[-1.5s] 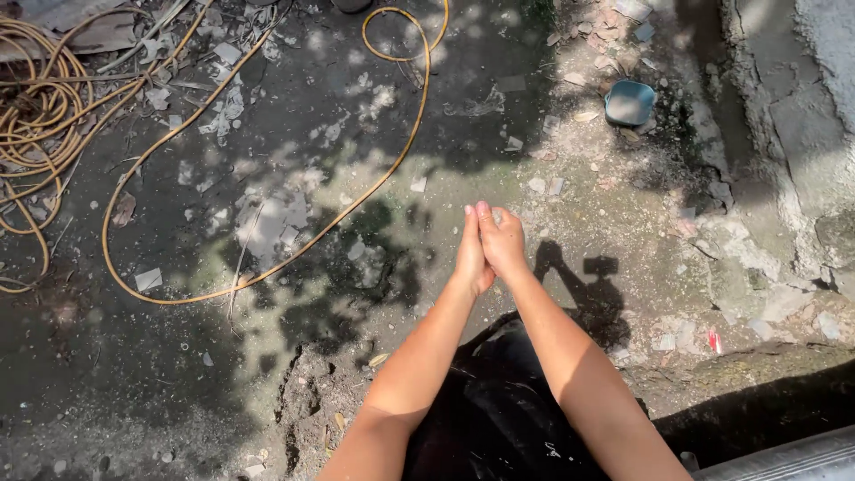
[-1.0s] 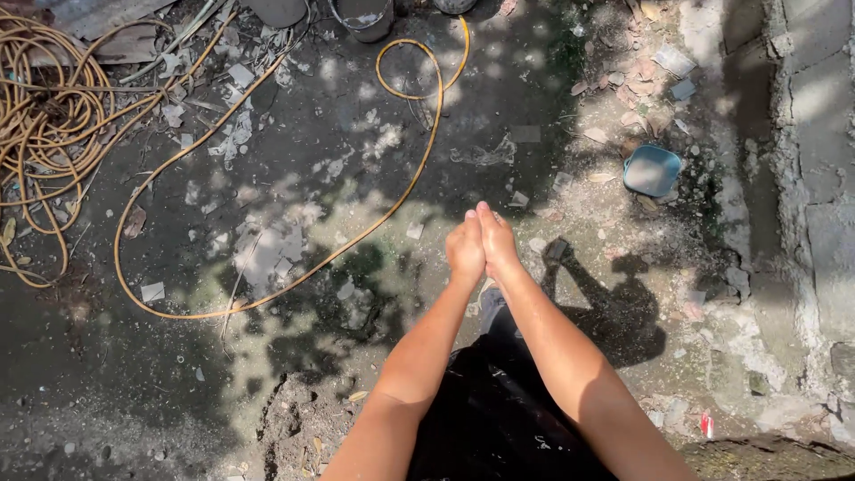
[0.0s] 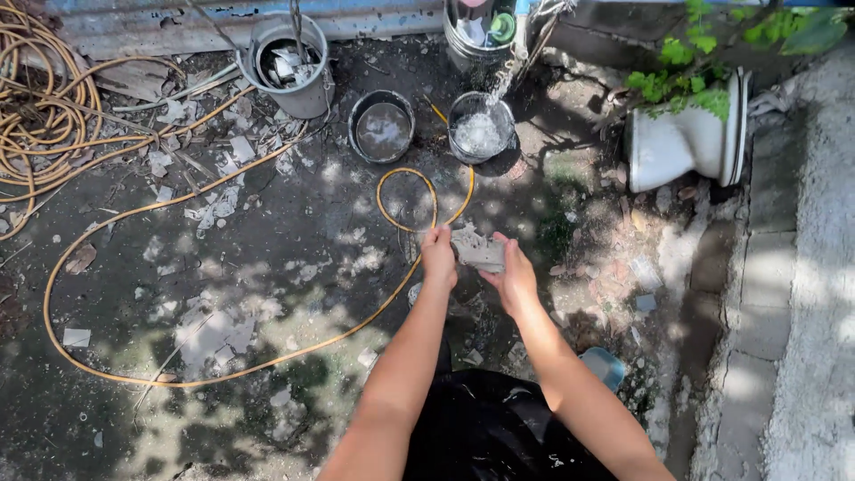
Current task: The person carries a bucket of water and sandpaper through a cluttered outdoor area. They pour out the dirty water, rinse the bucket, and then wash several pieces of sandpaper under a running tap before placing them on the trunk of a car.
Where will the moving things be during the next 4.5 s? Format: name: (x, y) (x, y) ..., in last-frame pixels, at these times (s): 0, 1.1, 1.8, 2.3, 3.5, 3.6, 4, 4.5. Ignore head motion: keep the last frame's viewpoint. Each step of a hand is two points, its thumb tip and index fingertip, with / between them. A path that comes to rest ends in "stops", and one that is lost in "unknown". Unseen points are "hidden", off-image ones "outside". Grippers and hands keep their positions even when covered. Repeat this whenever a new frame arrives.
crumpled grey sandpaper wad: (478, 249) (514, 116) (515, 99) (499, 97) (474, 105) (461, 98) (421, 34) (341, 15)
left hand: (446, 224)/(452, 227) (502, 113)/(497, 112) (503, 91)/(507, 91) (486, 98)/(489, 95) (469, 96)/(465, 96) (456, 94)/(457, 92) (419, 22)/(390, 48) outside
right hand: (513, 239)/(495, 231) (532, 110)/(526, 115) (519, 92)/(511, 102) (510, 91)/(499, 99) (508, 107)/(501, 117) (492, 101)/(484, 110) outside/(380, 25) outside

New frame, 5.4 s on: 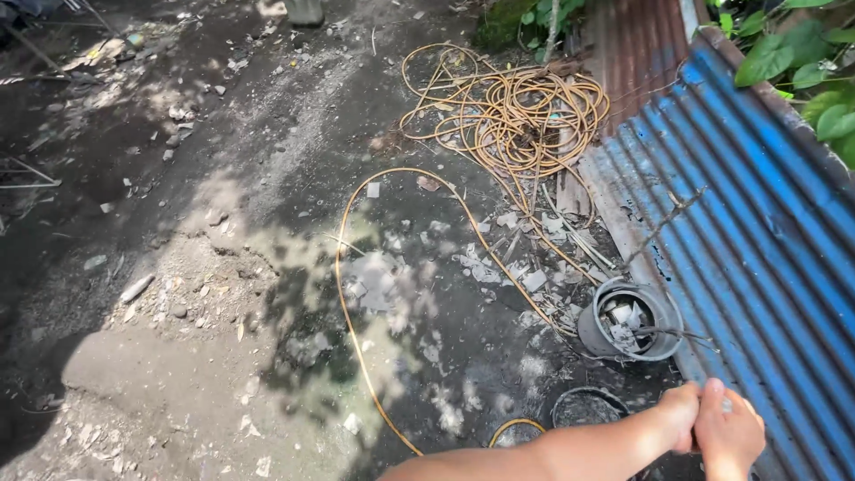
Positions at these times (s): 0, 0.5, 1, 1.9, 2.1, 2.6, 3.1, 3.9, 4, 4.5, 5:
left hand: (702, 384)/(722, 397) (685, 390)/(691, 403) (688, 392)/(681, 409) outside outside outside outside outside outside outside outside
right hand: (710, 383)/(717, 394) (704, 380)/(691, 391) (703, 402)/(691, 397) outside outside outside outside outside outside outside outside

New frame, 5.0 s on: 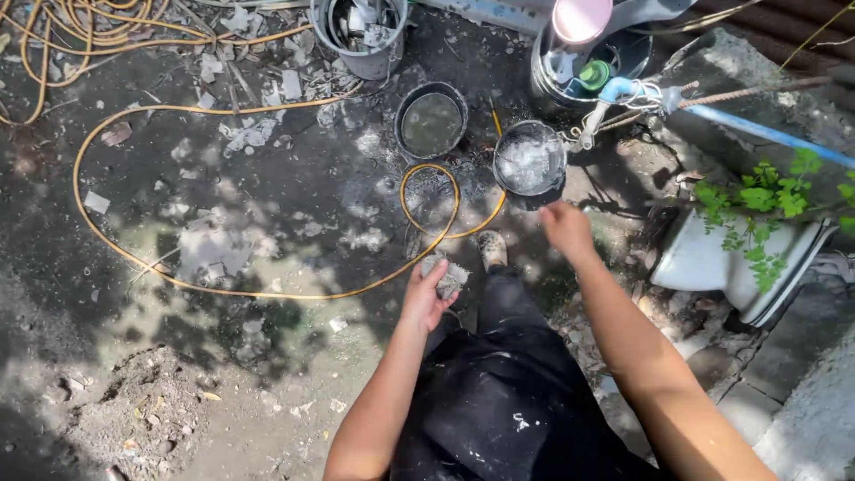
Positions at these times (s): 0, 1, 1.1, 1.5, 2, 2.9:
crumpled grey sandpaper wad: (445, 277) (486, 228) (484, 235) (477, 254) (463, 236) (124, 278)
black water bucket with wire handle: (529, 159) (529, 159) (529, 159) (531, 156) (504, 180) (121, 286)
left hand: (443, 262)/(438, 258) (495, 218)/(486, 223) (495, 225)/(483, 232) (489, 243)/(476, 253) (473, 227)/(457, 232) (88, 279)/(112, 273)
right hand: (541, 209)/(547, 208) (570, 176)/(547, 184) (539, 187)/(531, 196) (521, 191)/(536, 170) (497, 183)/(501, 186) (50, 254)/(68, 260)

